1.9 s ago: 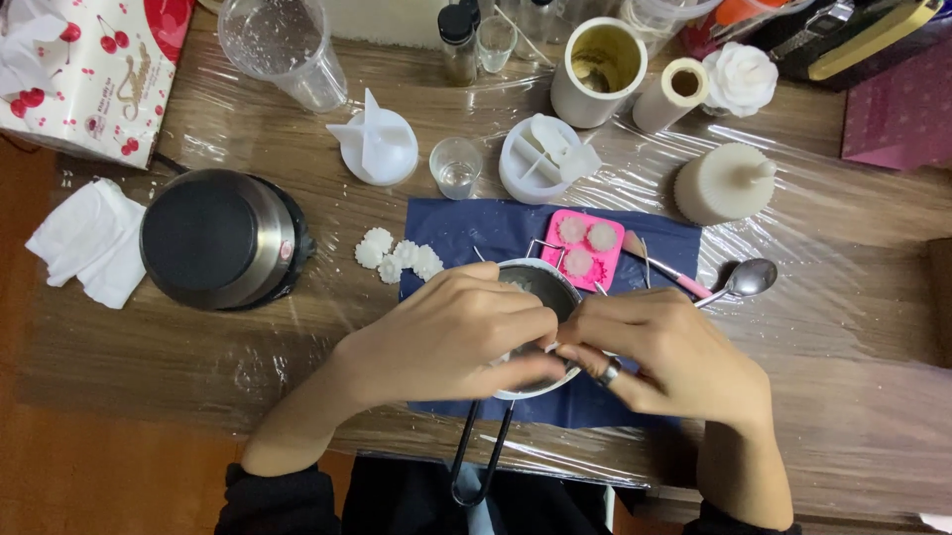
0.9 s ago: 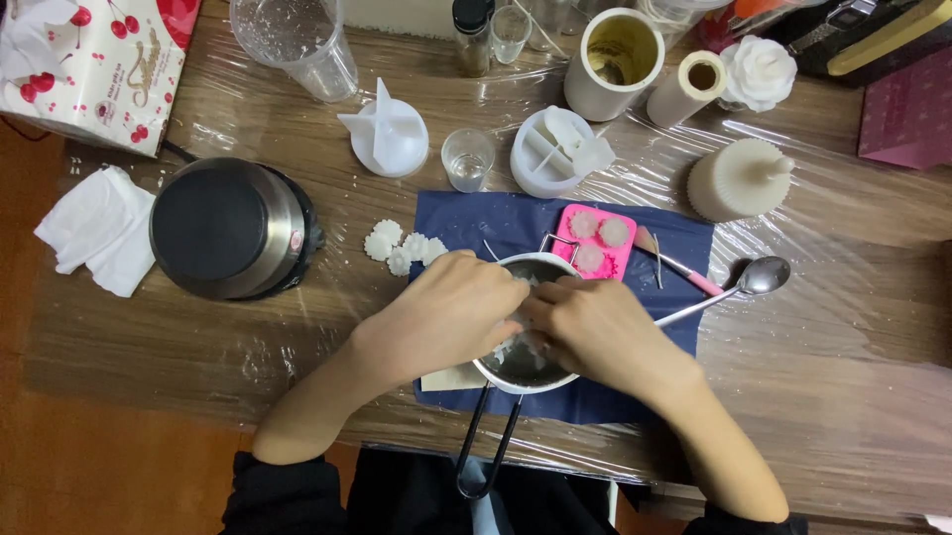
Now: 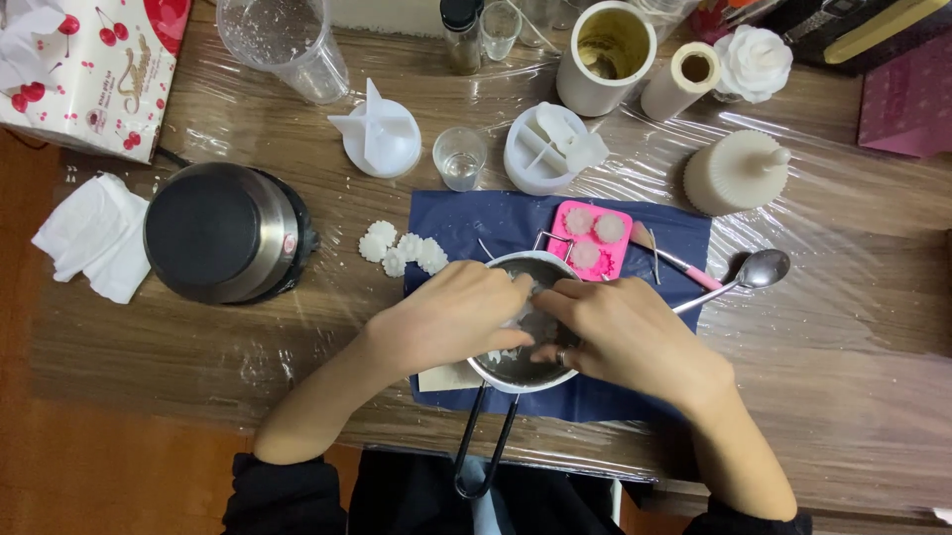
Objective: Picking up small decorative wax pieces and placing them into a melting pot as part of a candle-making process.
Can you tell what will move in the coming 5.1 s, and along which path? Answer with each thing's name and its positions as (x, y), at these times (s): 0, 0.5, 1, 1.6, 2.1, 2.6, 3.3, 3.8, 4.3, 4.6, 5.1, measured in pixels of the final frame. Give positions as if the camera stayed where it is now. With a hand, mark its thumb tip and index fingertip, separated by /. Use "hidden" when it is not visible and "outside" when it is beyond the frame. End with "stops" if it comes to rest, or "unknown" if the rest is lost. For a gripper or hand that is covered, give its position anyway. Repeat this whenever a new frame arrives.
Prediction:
translucent white wax piece: (530, 320) (533, 322) (536, 322) (512, 306) (547, 342) (515, 327) (522, 318) (525, 320) (529, 321) (542, 310) (562, 335)
left hand: (520, 340)/(508, 304) (525, 332)/(515, 314) (519, 332)/(509, 308) (491, 319)/(488, 298) (528, 348)/(515, 309) (520, 347)/(496, 315) (518, 347)/(518, 296) (531, 314)/(518, 320) (518, 300)/(483, 330) (535, 310)/(512, 328) (561, 323)/(557, 354)
right hand: (555, 359)/(562, 329) (549, 361)/(564, 321) (554, 353)/(567, 336) (537, 326)/(538, 318) (563, 343)/(569, 338) (559, 330)/(561, 315) (568, 331)/(568, 339) (557, 342)/(575, 339) (553, 348)/(561, 342) (554, 326)/(560, 326) (575, 343)/(573, 343)

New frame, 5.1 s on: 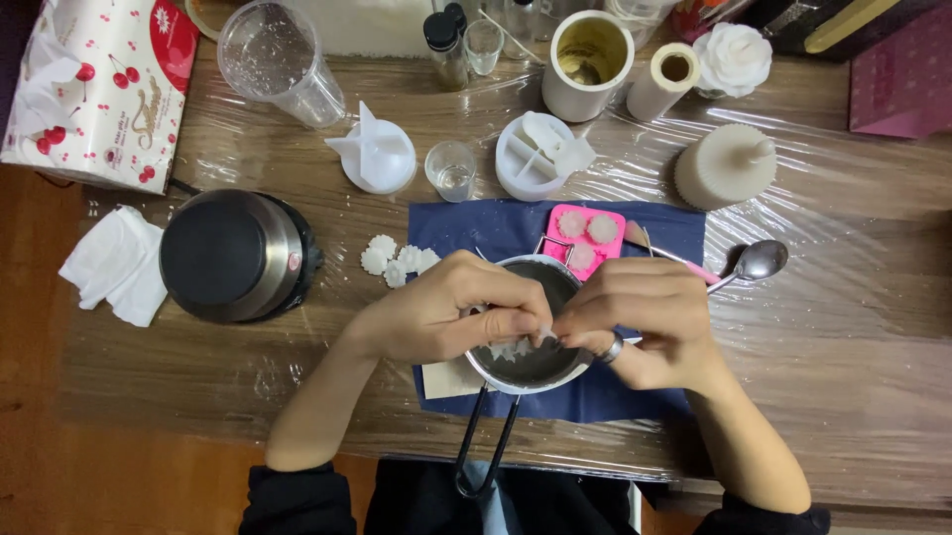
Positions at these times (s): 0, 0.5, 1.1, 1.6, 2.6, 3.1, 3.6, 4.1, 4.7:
translucent white wax piece: (544, 333) (532, 282) (539, 304) (550, 289) hidden hidden hidden (540, 326) (539, 314)
left hand: (541, 320)/(540, 352) (517, 279)/(533, 310) (550, 318)/(560, 302) (544, 289)/(537, 308) (490, 317)/(478, 330) (517, 342)/(492, 325) (528, 336)/(512, 336) (523, 328)/(511, 338) (514, 311)/(525, 318)
right hand: (558, 340)/(557, 341) (571, 343)/(574, 337) (549, 306)/(548, 291) (577, 295)/(564, 296) (530, 304)/(521, 307) (551, 326)/(560, 328) (556, 330)/(578, 346) (556, 343)/(573, 340) (543, 334)/(561, 325)

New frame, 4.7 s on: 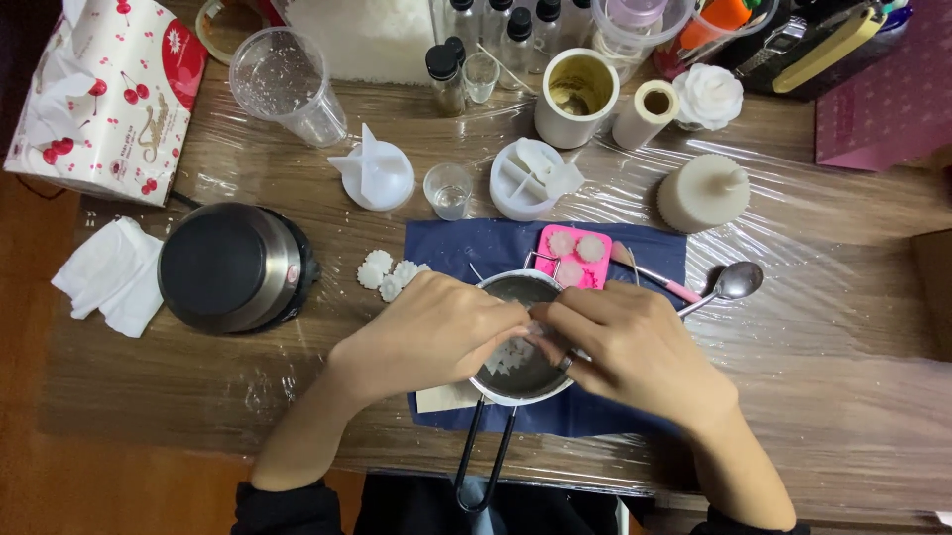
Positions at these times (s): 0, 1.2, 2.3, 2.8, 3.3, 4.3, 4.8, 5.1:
left hand: (509, 322)/(519, 329) (519, 319)/(506, 339) (517, 341)/(503, 353) (521, 321)/(516, 325) (521, 333)/(495, 350) (503, 326)/(492, 334) (500, 320)/(493, 321) (519, 353)/(498, 335)
right hand: (537, 344)/(553, 336) (563, 336)/(586, 351) (539, 345)/(572, 356) (531, 341)/(569, 342) (533, 348)/(560, 356) (552, 331)/(546, 332) (541, 336)/(531, 330) (559, 353)/(553, 336)

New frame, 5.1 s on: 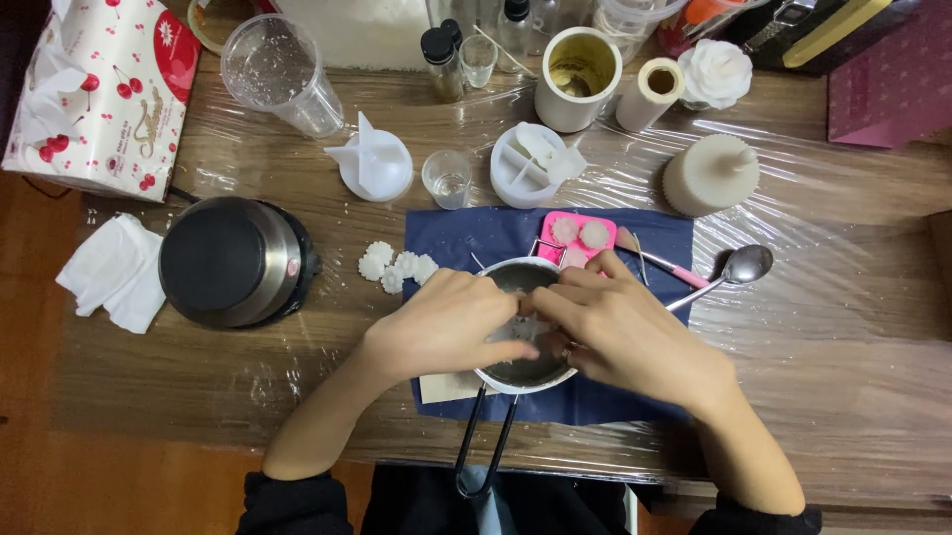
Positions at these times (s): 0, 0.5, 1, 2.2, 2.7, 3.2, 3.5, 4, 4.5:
translucent white wax piece: (525, 325) (529, 320) hidden (548, 318) (550, 316) (546, 321) (549, 329) (562, 349) (558, 340)
left hand: (522, 345)/(501, 328) (508, 329)/(490, 334) (522, 314)/(517, 325) (538, 318)/(543, 316) (533, 313)/(535, 319) (539, 319)/(494, 329) (547, 328)/(505, 336) (550, 347)/(550, 352) (545, 340)/(548, 342)
right hand: (563, 344)/(556, 327) (557, 332)/(567, 333) (556, 332)/(573, 331) (544, 343)/(557, 333) (554, 320)/(559, 321) (540, 353)/(578, 335) (571, 334)/(563, 325) (560, 336)/(578, 357) (564, 338)/(566, 346)

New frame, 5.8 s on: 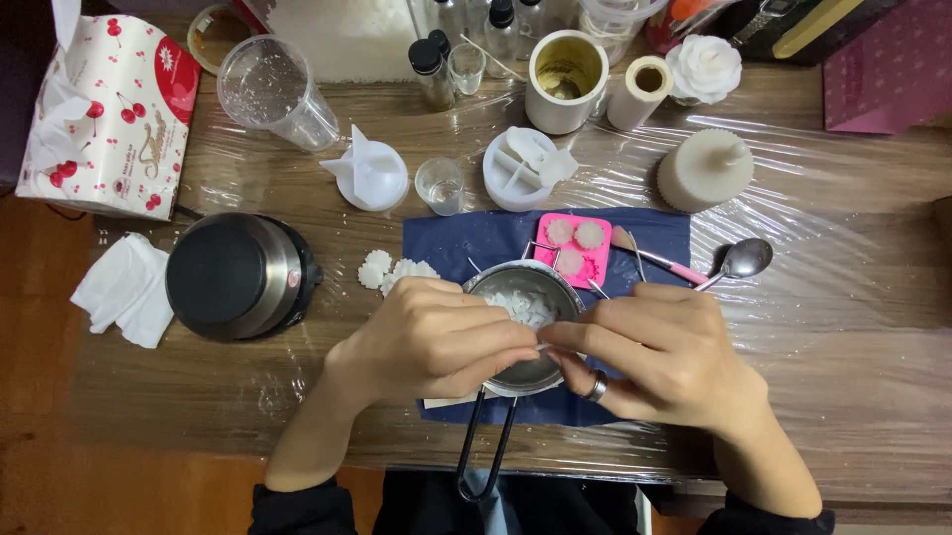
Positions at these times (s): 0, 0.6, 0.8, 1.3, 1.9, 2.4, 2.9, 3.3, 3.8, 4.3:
translucent white wax piece: (541, 348) (538, 332) (537, 328) (535, 319) (527, 305) (546, 330) (545, 315) (539, 330) (558, 298) (560, 304)
left hand: (535, 350)/(524, 341) (542, 343)/(516, 362) (524, 353)/(500, 370) (522, 354)/(513, 352) (528, 323)/(556, 278) (550, 340)/(531, 330) (550, 312)/(509, 328) (547, 349)/(520, 328) (544, 304)/(525, 308) (539, 308)/(523, 313)
right hand: (559, 362)/(549, 335) (553, 330)/(581, 363) (543, 336)/(577, 372) (549, 338)/(568, 341) (543, 320)/(554, 305) (562, 326)/(565, 325) (561, 311)/(572, 313) (557, 331)/(568, 328) (551, 305)/(554, 295) (557, 312)/(568, 307)

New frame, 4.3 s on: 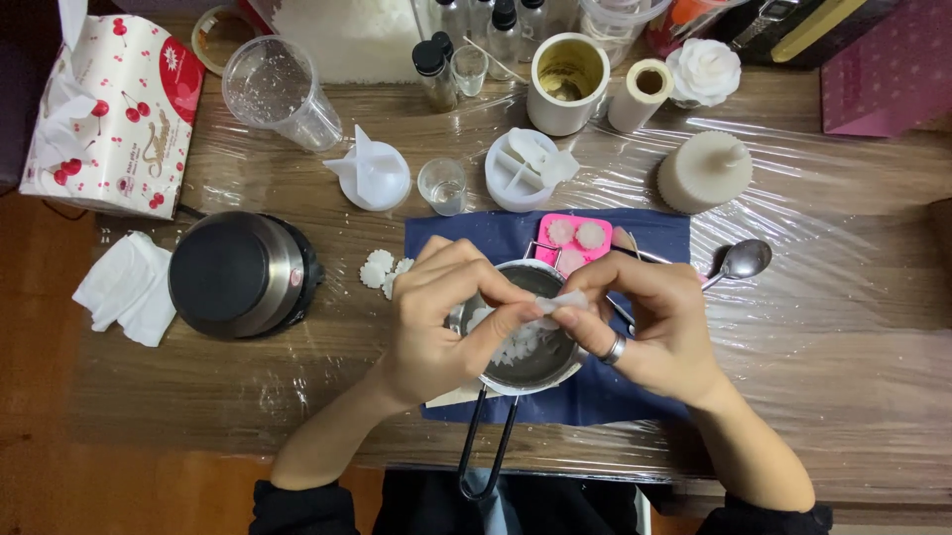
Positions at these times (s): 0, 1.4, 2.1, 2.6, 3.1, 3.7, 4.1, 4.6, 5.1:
translucent white wax piece: (562, 302) (569, 315) (533, 310) (537, 322) (553, 318) (553, 306) (543, 313) (531, 334) (531, 335)
left hand: (542, 305)/(526, 310) (541, 296)/(520, 304) (533, 316)/(510, 339) (524, 327)/(494, 346) (559, 333)/(538, 308) (552, 318)/(554, 252) (549, 317)/(538, 313) (527, 333)/(501, 368) (536, 319)/(527, 327)
right hand: (559, 310)/(570, 305) (544, 349)/(537, 312) (555, 314)/(549, 323) (554, 342)/(534, 309) (548, 346)/(534, 306) (561, 318)/(549, 282) (544, 340)/(556, 311) (576, 346)/(542, 349) (536, 301)/(545, 328)

